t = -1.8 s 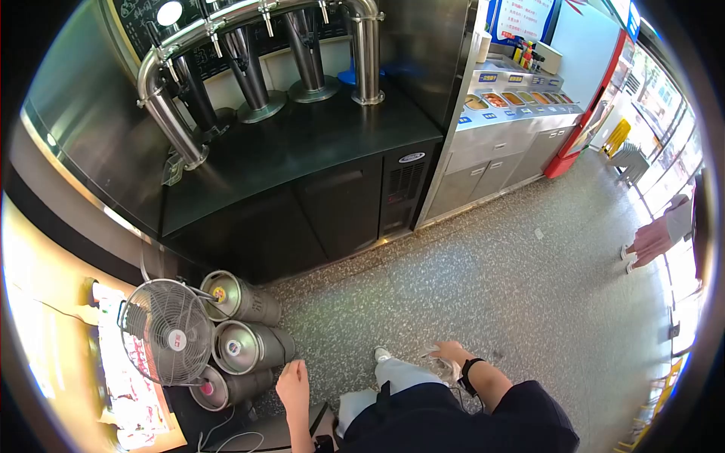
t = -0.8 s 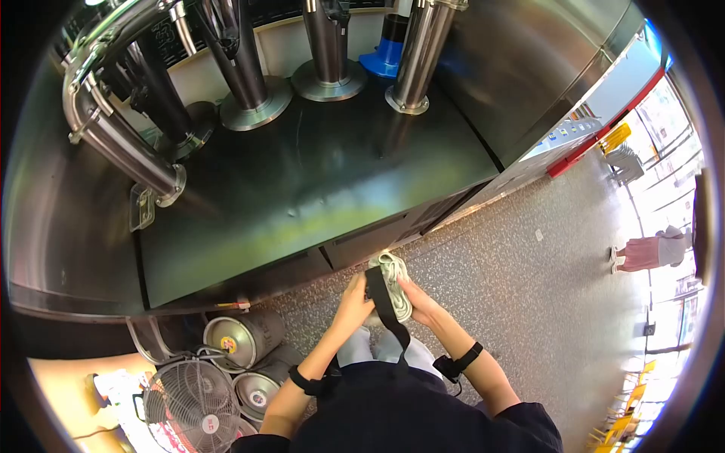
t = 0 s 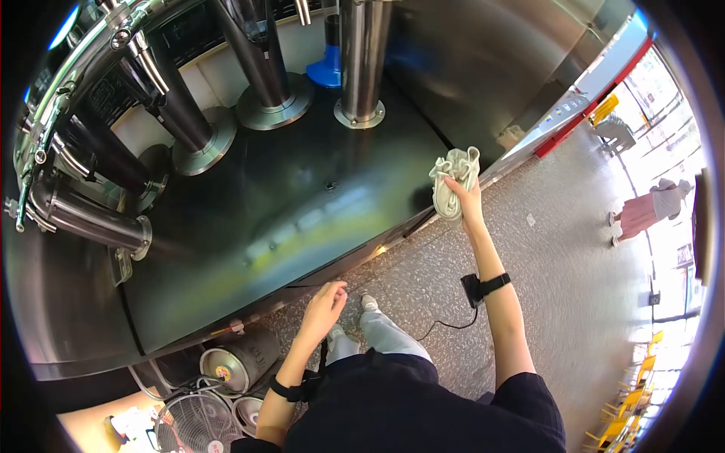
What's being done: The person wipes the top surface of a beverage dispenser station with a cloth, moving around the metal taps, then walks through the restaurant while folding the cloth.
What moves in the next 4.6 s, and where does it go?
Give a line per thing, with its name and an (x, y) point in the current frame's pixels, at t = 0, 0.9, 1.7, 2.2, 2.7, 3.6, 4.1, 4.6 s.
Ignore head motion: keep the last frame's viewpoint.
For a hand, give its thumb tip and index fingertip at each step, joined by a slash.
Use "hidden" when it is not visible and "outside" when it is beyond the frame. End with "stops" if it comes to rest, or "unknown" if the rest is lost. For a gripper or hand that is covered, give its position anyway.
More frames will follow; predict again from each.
off-white cleaning cloth: (454, 179) (306, 197) (428, 171) (428, 168) (382, 177) (395, 170) (387, 171) (247, 265)
left hand: (346, 296)/(344, 286) (319, 307)/(317, 297) (349, 205)/(334, 184) (333, 240)/(325, 223) (225, 282)/(217, 281) (221, 274)/(211, 275) (225, 273)/(217, 274) (226, 273)/(220, 273)
right hand: (448, 179)/(457, 163) (314, 217)/(311, 192) (426, 177)/(440, 159) (426, 173)/(440, 155) (380, 190)/(394, 169) (393, 181)/(406, 160) (387, 183)/(397, 162) (261, 282)/(247, 262)

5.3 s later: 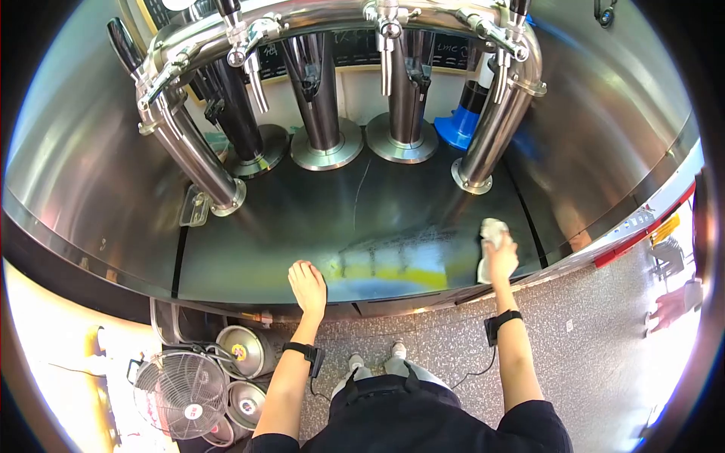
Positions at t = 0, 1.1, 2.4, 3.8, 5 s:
off-white cleaning cloth: (491, 240) (461, 242) (330, 279) (382, 266) (289, 281)
left hand: (312, 267)/(309, 266) (313, 267)/(309, 264) (341, 249)/(338, 242) (397, 250)/(401, 249) (274, 272)/(279, 270)
right hand: (488, 244)/(505, 232) (455, 248)/(473, 234) (340, 295)/(351, 281) (390, 288)/(401, 272) (289, 303)/(291, 284)

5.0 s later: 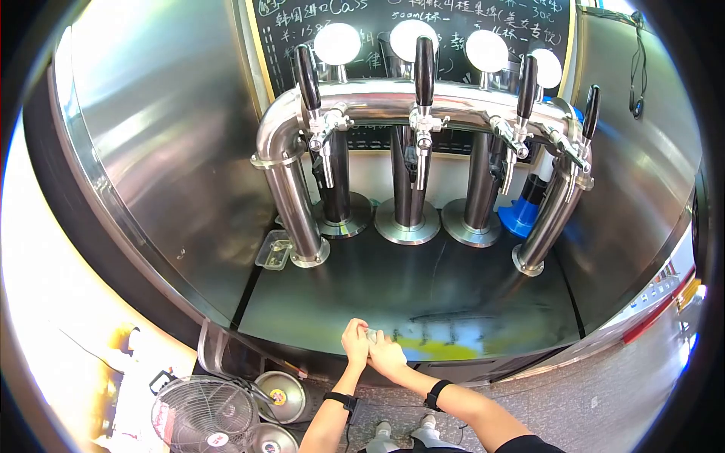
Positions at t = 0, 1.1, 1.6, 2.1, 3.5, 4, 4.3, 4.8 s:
off-white cleaning cloth: (372, 336) (441, 327) (518, 325) (550, 311) (552, 298) (525, 308) (509, 318) (503, 324)
left hand: (359, 327)/(365, 326) (433, 312)/(438, 314) (518, 306)/(519, 310) (550, 296)/(549, 300) (554, 287)/(552, 293) (527, 296)/(526, 303) (511, 306)/(509, 312) (504, 310)/(501, 315)
right hand: (366, 356)/(371, 340) (431, 341)/(439, 331) (508, 333)/(513, 329) (541, 320)/(549, 311) (544, 306)/(555, 299) (515, 318)/(529, 308) (497, 331)/(512, 318) (490, 335)/(500, 323)

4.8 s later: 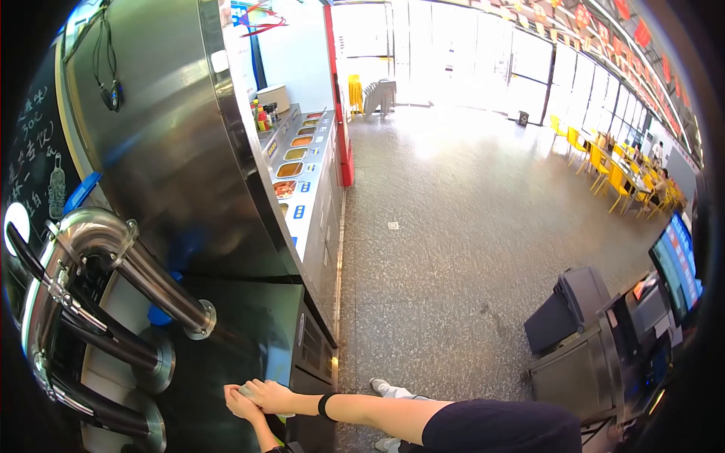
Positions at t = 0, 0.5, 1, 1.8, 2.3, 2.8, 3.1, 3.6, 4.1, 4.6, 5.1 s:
off-white cleaning cloth: (248, 392) (253, 365) (261, 303) (241, 286) (233, 285) (231, 291) (227, 308) (223, 346) (221, 392) (223, 407) (225, 374)
left hand: (232, 389)/(239, 390) (238, 364)/(243, 368) (245, 301)/(248, 305) (228, 284)/(233, 284) (218, 282)/(223, 281) (219, 288)/(223, 289) (216, 305)/(219, 305) (211, 344)/(214, 343) (209, 392)/(212, 389) (210, 409)/(214, 407) (211, 377)/(216, 376)
right hand: (259, 409)/(246, 395) (266, 378)/(254, 365) (267, 313)/(257, 300) (244, 297)/(238, 284) (235, 295)/(229, 283) (232, 303)/(229, 292) (232, 322)/(226, 310) (230, 363)/(222, 350) (234, 409)/(221, 395) (235, 418)/(226, 409) (237, 384)/(228, 375)

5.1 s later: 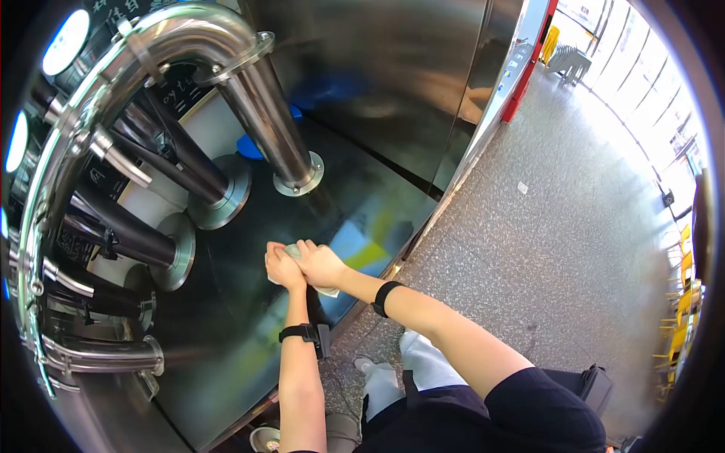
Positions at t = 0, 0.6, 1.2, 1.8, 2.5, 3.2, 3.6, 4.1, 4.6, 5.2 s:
off-white cleaning cloth: (296, 254) (356, 181) (387, 178) (362, 229) (271, 302) (215, 389) (229, 387) (271, 328) (316, 271) (281, 244)
left hand: (277, 249)/(283, 249) (340, 171)/(344, 174) (373, 166)/(377, 168) (350, 215)/(353, 217) (254, 292)/(260, 292) (203, 390)/(206, 386) (217, 391)/(219, 386) (264, 315)/(267, 315) (319, 244)/(319, 246) (263, 310)/(254, 300)
right hand: (302, 272)/(298, 258) (359, 195)/(358, 182) (386, 192)/(388, 182) (359, 247)/(358, 235) (275, 317)/(270, 306) (227, 400)/(215, 394) (242, 395)/(229, 389) (290, 332)/(283, 321) (331, 277)/(337, 268) (285, 253)/(283, 231)

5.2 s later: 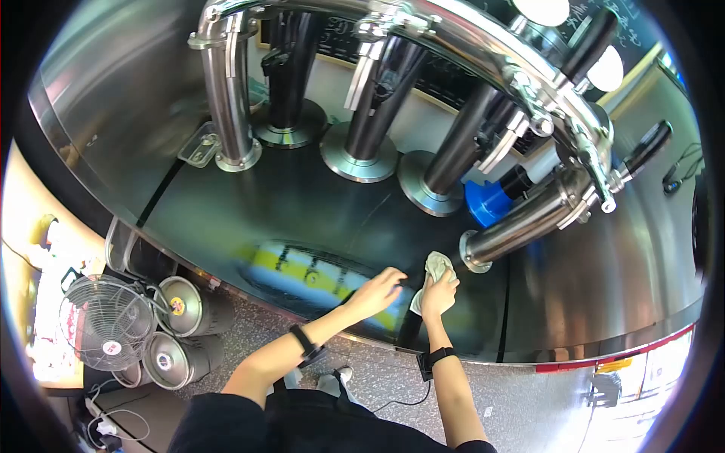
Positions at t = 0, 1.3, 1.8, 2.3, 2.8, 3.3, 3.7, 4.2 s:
off-white cleaning cloth: (436, 272) (337, 206) (446, 244) (288, 201) (216, 263) (252, 265) (149, 227) (169, 192)
left hand: (399, 290)/(402, 278) (237, 298)/(241, 292) (268, 311)/(272, 306) (204, 343)/(205, 338) (189, 342)/(189, 338) (170, 325)/(171, 321) (137, 334)/(137, 330) (132, 322)/(132, 318)
right hand: (429, 278)/(449, 271) (333, 215)/(348, 201) (443, 247)/(460, 242) (285, 211)/(296, 193) (225, 281)/(222, 255) (251, 280)/(260, 258) (157, 241)/(152, 222) (171, 201)/(174, 183)

